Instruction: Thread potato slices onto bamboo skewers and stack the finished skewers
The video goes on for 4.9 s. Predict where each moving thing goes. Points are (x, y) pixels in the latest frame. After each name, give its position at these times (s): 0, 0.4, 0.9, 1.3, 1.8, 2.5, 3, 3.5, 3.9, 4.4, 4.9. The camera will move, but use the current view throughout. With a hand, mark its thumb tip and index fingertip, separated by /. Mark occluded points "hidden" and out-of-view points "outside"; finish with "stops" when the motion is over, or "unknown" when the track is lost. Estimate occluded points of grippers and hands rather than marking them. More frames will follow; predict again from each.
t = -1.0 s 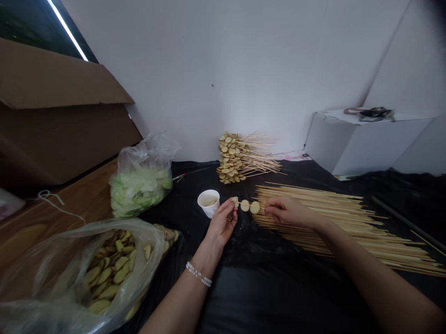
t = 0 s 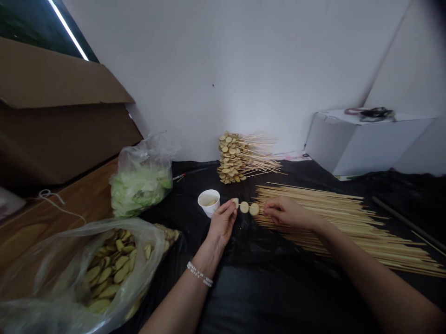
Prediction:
bamboo skewer with potato slices: (254, 210) (253, 211) (252, 208) (250, 211) (248, 210) (247, 212) (247, 213) (246, 211) stops
left hand: (235, 205)/(233, 201) (236, 205)/(234, 201) (235, 205)/(234, 201) (235, 204)/(235, 202) (233, 202)/(232, 200) (234, 203)/(233, 201) (235, 202)/(234, 200) (234, 202)/(231, 199) (233, 203)/(231, 201) (238, 202)/(236, 200) (245, 208)/(238, 202)
right hand: (265, 212)/(273, 221) (263, 212)/(271, 221) (263, 211)/(269, 220) (260, 214)/(267, 222) (258, 213)/(266, 223) (256, 215)/(262, 226) (255, 217)/(256, 225) (255, 214)/(260, 225) (254, 216)/(259, 226) (254, 213)/(260, 225) (254, 213)/(257, 222)

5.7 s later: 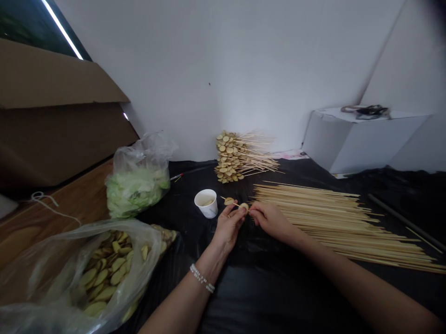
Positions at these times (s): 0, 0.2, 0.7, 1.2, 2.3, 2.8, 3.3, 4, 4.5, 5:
left hand: (246, 209)/(239, 202) (238, 203)/(238, 200) (234, 204)/(230, 197) (238, 207)/(234, 200) (241, 206)/(237, 202) (239, 205)/(234, 203) (238, 204)/(236, 199) (239, 204)/(235, 204) (233, 201)/(231, 202) (233, 201)/(231, 201)

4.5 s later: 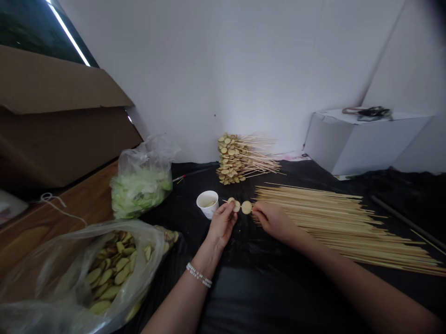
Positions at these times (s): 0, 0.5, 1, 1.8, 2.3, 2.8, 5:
bamboo skewer with potato slices: (247, 208) (246, 208) (247, 208) (247, 207) (247, 206) (251, 200) (249, 205)
small potato slice: (231, 201) (231, 201) (232, 202) (232, 201) (232, 200) (237, 194) (235, 201)
left hand: (235, 202)/(233, 204) (234, 202)/(232, 202) (234, 202)/(233, 201) (234, 202)/(233, 201) (233, 202)/(233, 200) (230, 200)/(231, 198) (142, 273)/(146, 250)
right hand: (255, 213)/(255, 218) (254, 213)/(255, 218) (255, 213)/(254, 218) (254, 212)/(252, 218) (253, 211)/(250, 216) (258, 206)/(253, 208) (257, 210)/(254, 214)

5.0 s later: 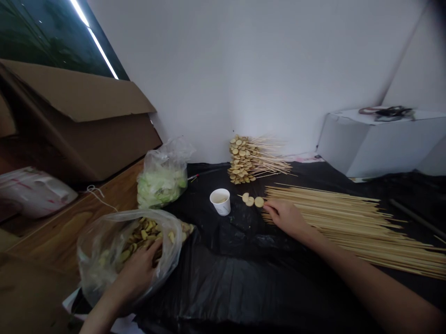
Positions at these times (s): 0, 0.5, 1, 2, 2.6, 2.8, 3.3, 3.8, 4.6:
handful of potato slices: (149, 243) (131, 244) (205, 184) (215, 179) (217, 185) (223, 193) stops
large round potato slice: hidden hidden hidden hidden hidden hidden hidden (221, 192) (252, 200)
left hand: (163, 256)/(165, 238) (145, 238)/(139, 236) (206, 176)/(206, 180) (220, 180)/(218, 178) (223, 184)/(222, 185) (218, 181)/(220, 187) (217, 179)/(223, 182) (219, 196)/(227, 191) (247, 201)/(244, 198)

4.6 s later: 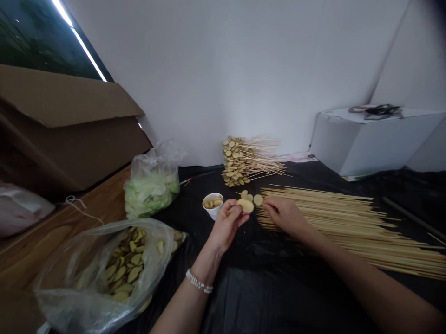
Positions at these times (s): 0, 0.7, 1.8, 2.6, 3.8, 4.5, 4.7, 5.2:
bamboo skewer with potato slices: (259, 199) (259, 199) (263, 203) (264, 207) (263, 210) stops
small potato slice: (244, 195) (244, 195) (247, 201) (248, 206) (248, 210) (248, 211) (247, 210) (244, 210)
large round potato slice: (245, 206) (235, 208) stops
left hand: (241, 207)/(237, 204) (236, 210)/(234, 207) (235, 211)/(233, 204) (236, 210)/(234, 209) (239, 211)/(235, 212) stops
right hand: (265, 205)/(263, 210) (267, 204)/(265, 210) (271, 206)/(272, 213) (275, 209)/(279, 218) (273, 213)/(277, 221) (272, 211)/(275, 220) (271, 210)/(274, 218) (267, 212)/(271, 222)

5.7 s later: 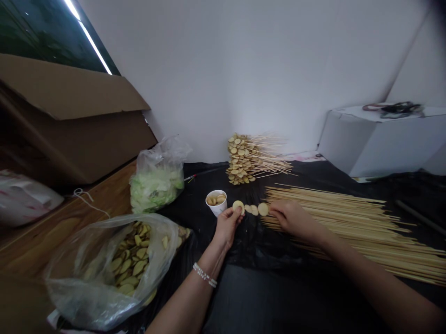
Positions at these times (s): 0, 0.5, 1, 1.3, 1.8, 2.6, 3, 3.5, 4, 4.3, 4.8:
bamboo skewer with potato slices: (263, 210) (263, 207) (268, 193) (272, 184) (252, 139) (245, 136) hidden hidden hidden hidden hidden
small potato slice: (248, 209) (249, 206) (256, 191) (261, 181) hidden hidden hidden hidden hidden hidden hidden
large round potato slice: (238, 207) (240, 206) (247, 190) (250, 179) (238, 137) (234, 136) hidden hidden hidden hidden hidden
left hand: (243, 208)/(243, 212) (242, 205)/(244, 210) (241, 203)/(249, 210) (245, 205)/(252, 213) (248, 208)/(254, 218) (249, 209)/(255, 220) (252, 210)/(257, 218) (254, 211)/(257, 218) (254, 212)/(257, 218) (253, 211)/(257, 219) (223, 200)/(227, 201)
right hand: (271, 212)/(273, 221) (273, 210)/(275, 218) (279, 197)/(276, 201) (282, 187)/(278, 189) (262, 141)/(258, 142) (251, 137)/(250, 138) (269, 166)/(264, 168) (289, 200)/(285, 204) (285, 201)/(284, 206) (281, 201)/(278, 203) (275, 207)/(270, 206)

